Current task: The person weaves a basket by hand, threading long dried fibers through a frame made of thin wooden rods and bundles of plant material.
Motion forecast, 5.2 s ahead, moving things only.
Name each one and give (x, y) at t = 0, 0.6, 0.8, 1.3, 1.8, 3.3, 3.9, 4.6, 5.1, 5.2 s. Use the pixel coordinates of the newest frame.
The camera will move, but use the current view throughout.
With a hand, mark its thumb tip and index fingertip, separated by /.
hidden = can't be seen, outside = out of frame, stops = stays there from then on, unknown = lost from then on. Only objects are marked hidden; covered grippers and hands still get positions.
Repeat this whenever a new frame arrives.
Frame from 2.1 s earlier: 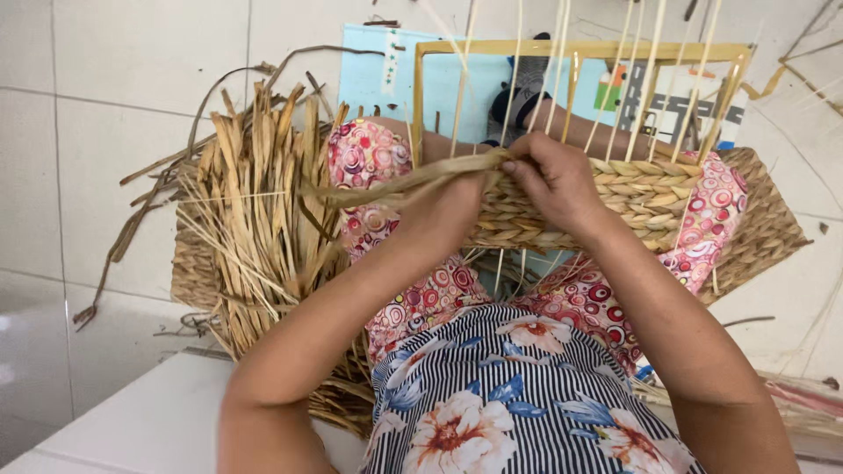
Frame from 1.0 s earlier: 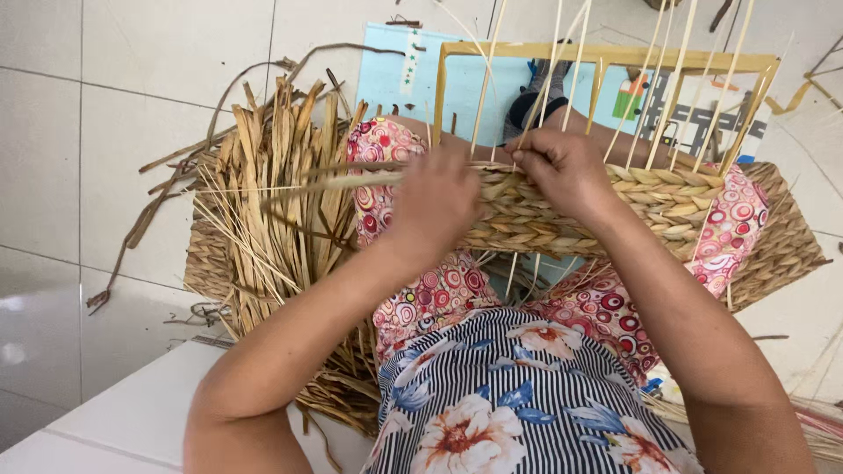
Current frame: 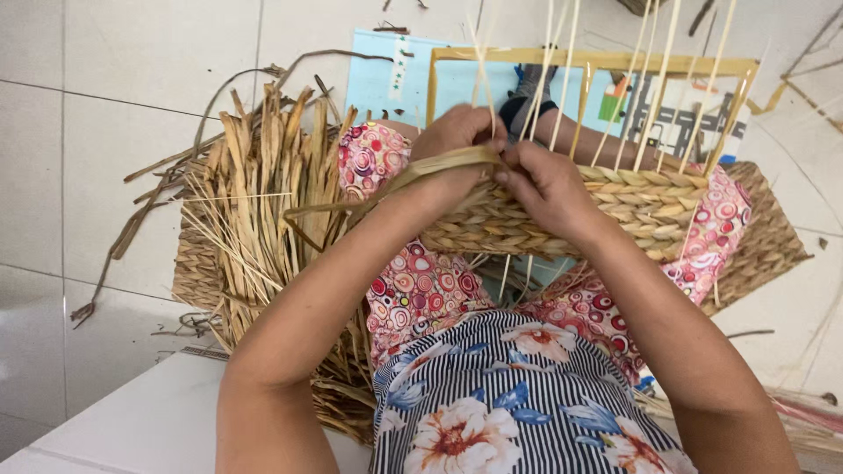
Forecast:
long greenish dried fiber strand: (408, 174) (354, 199) (347, 218) (348, 190) (390, 106) (431, 181) (431, 175) (414, 98) (423, 110) (422, 110)
long tan dried fiber strand: hidden (339, 179) (340, 177) (340, 172) (371, 152) (428, 197) (324, 193) (421, 207) stops
left hand: (493, 142)/(487, 142) (453, 165)/(449, 149) (434, 174)/(433, 168) (442, 157)/(442, 149) (455, 203)/(462, 189) (416, 188)/(411, 192) (417, 168)/(409, 168) (420, 178)/(423, 176) (422, 178)/(419, 178) (413, 181)/(410, 180)
right hand: (501, 174)/(507, 166) (491, 176)/(481, 166) (492, 157)/(485, 151) (491, 155)/(490, 152) (469, 166)/(476, 158) (466, 161)/(463, 154) (460, 157)/(471, 149) (442, 169)/(456, 168) (448, 162)/(450, 148) (449, 141)/(449, 120)

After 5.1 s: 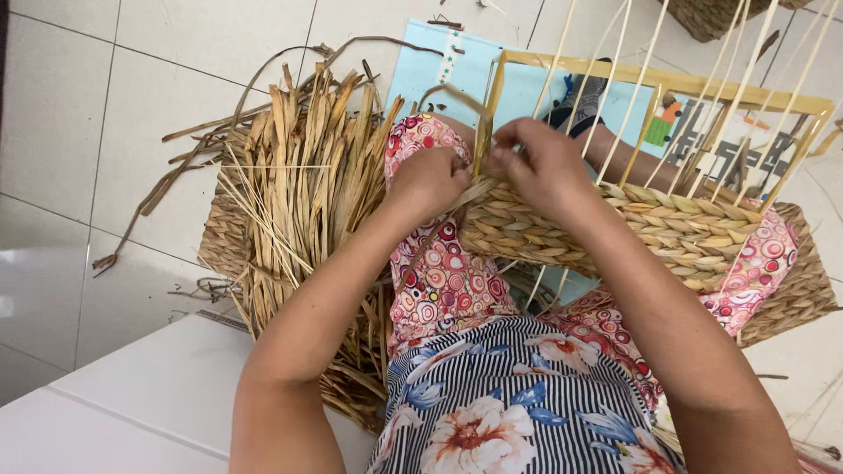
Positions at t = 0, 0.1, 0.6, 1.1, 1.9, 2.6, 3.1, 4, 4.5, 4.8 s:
partly woven basket on a yellow frame: (630, 200) (629, 199) (631, 200) (633, 198) (626, 197) (620, 189) (625, 194) (625, 191) (623, 185) (625, 183)
long greenish dried fiber strand: (474, 105) (474, 106) (445, 105) (417, 104) (510, 167) (409, 145) (396, 110) (402, 118) stops
long tan dried fiber strand: (461, 199) (461, 196) (460, 203) (447, 203) (425, 207) stops
short thin pale rod: (277, 166) (277, 166) (277, 166) (277, 166) (277, 166) (277, 166) (277, 166) (323, 156) (445, 169) (442, 157)
left hand: (461, 173)/(457, 173) (452, 176)/(448, 174) (471, 170)/(462, 159) (461, 167)/(457, 161) (418, 153)/(411, 153) (359, 127)/(363, 125) (317, 68)/(331, 52) (342, 159)/(342, 151) (419, 213)/(420, 203) (407, 184)/(408, 177)
right hand: (494, 161)/(497, 147) (500, 140)/(503, 118) (481, 152)/(480, 142) (505, 164)/(514, 156) (554, 155)/(551, 164) (585, 158)/(585, 158) (547, 180)/(543, 174) (532, 183)/(528, 179) (527, 83)/(526, 87) (525, 72)/(529, 82)

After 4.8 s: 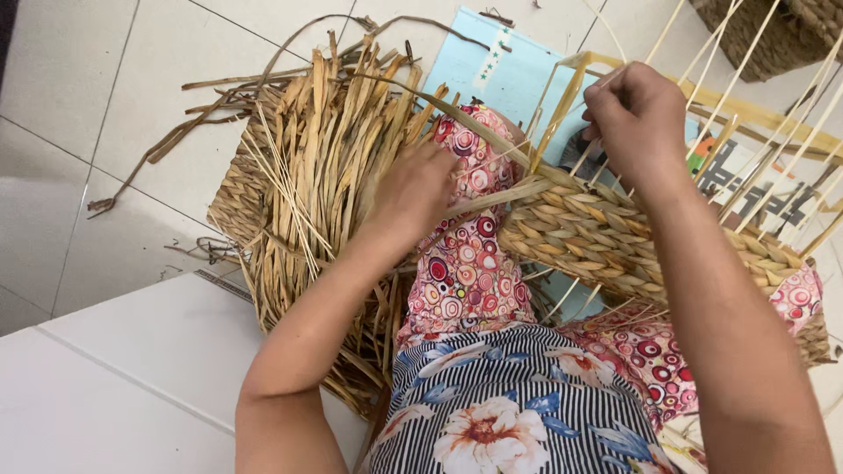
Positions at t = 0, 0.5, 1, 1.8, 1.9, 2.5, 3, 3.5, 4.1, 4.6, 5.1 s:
long greenish dried fiber strand: (454, 113) (454, 113) (459, 103) (686, 184) (683, 179) (699, 199) (700, 197) (716, 199) (762, 220) (761, 221) (755, 222)
long tan dried fiber strand: (481, 203) (524, 190) (525, 190) (530, 192) (533, 189) (431, 185) (427, 128) (435, 145) (441, 153) (445, 157) (435, 157)
short thin pale rod: (494, 158) (534, 113) hidden hidden hidden hidden hidden hidden hidden hidden hidden
left hand: (446, 178)/(448, 172) (507, 186)/(520, 170) (511, 191)/(527, 173) (523, 182)/(531, 164) (522, 181)/(529, 165) (501, 190)/(505, 178) (511, 161)/(508, 162) (517, 175)/(517, 165) (525, 175)/(518, 161) (519, 178)/(514, 158) (523, 180)/(522, 162)
right hand: (590, 85)/(592, 95) (536, 113)/(554, 95) (513, 137)/(516, 137) (715, 220)/(679, 239) (656, 228)/(633, 237) (551, 172)/(553, 166) (549, 169)/(551, 165) (561, 151)/(568, 152) (563, 170)/(549, 163) (568, 167)/(574, 174) (560, 174)/(551, 165)

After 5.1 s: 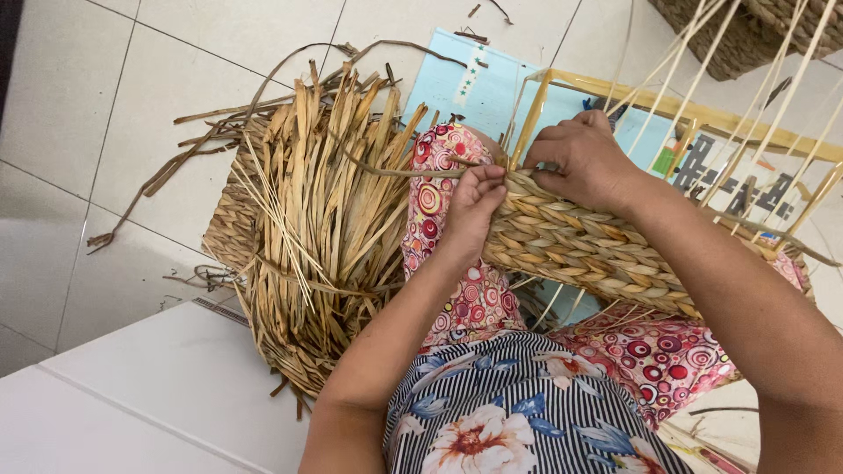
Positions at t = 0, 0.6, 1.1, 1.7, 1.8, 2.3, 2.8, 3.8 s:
long greenish dried fiber strand: (724, 217) hidden hidden hidden hidden (646, 224) (693, 211) (673, 173)
long tan dried fiber strand: (415, 172) (424, 160) (437, 175) (431, 166) (433, 169) (588, 234) (674, 274) (570, 264)
left hand: (504, 189)/(503, 172) (508, 187)/(508, 178) (508, 187)/(508, 178) (502, 189)/(498, 184) (504, 189)/(499, 184) (523, 177)/(533, 172) (524, 181)/(532, 175) (542, 181)/(539, 175)
right hand: (538, 181)/(528, 173) (529, 188)/(535, 166) (519, 177)/(525, 159) (552, 211)/(554, 188) (555, 219)/(550, 197) (720, 265)/(711, 242) (596, 217)/(598, 199) (615, 192)/(577, 209)

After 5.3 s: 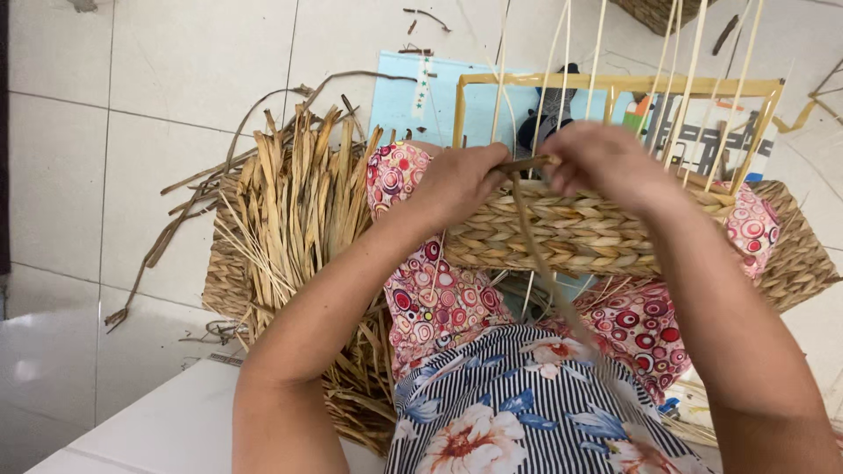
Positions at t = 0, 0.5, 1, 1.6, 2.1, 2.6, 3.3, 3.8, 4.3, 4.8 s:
long greenish dried fiber strand: (540, 257) (606, 139) (644, 178) (665, 194) (588, 169) (646, 161) (677, 224) (641, 190) (671, 174) (625, 269)
long tan dried fiber strand: (580, 204) (628, 219) (664, 220) (659, 224) (568, 236) (603, 247) (590, 236) (561, 218) (592, 242) (570, 205)
left hand: (503, 177)/(499, 173) (514, 174)/(511, 165) (514, 169)/(505, 172) (523, 179)/(529, 172) (519, 177)/(517, 167) (523, 174)/(527, 169) (536, 173)/(543, 168) (541, 178)/(539, 172) (547, 172)/(556, 161) (542, 173)/(550, 165)
right hand: (563, 139)/(543, 156) (569, 190)/(598, 130) (552, 183)/(554, 173) (568, 178)/(562, 162) (531, 165)/(524, 152) (682, 158)/(699, 133) (567, 211)/(573, 189) (561, 179)/(555, 155) (611, 185)/(593, 194) (577, 189)/(573, 177)

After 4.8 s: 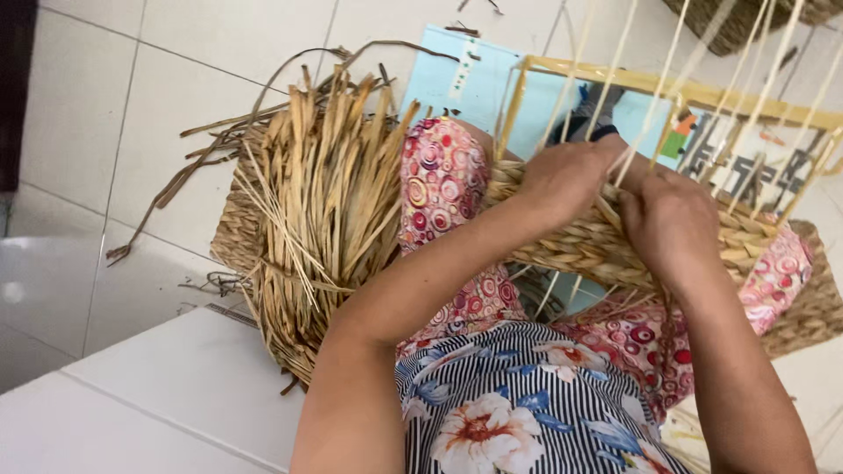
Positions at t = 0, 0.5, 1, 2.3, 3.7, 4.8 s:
partly woven basket on a yellow frame: (652, 204) (645, 197) (645, 193) (644, 201) (643, 210) (642, 219)
long greenish dried fiber strand: (659, 283) (642, 235) (636, 233) (676, 250) hidden hidden
long tan dried fiber strand: (613, 211) (656, 196) hidden (633, 239) hidden hidden
long golden dried fiber strand: hidden (368, 153) (380, 144) (641, 213) (731, 233) (712, 225)
left hand: (591, 173)/(600, 167) (376, 192)/(371, 191) (384, 170)/(374, 178) (451, 145)/(456, 141) (593, 205)/(593, 198) (602, 197)/(603, 186)
right hand: (625, 195)/(624, 182) (647, 209)/(661, 212) (618, 223)/(629, 218) (756, 242)/(765, 227) (595, 197)/(598, 180) (698, 188)/(700, 174)

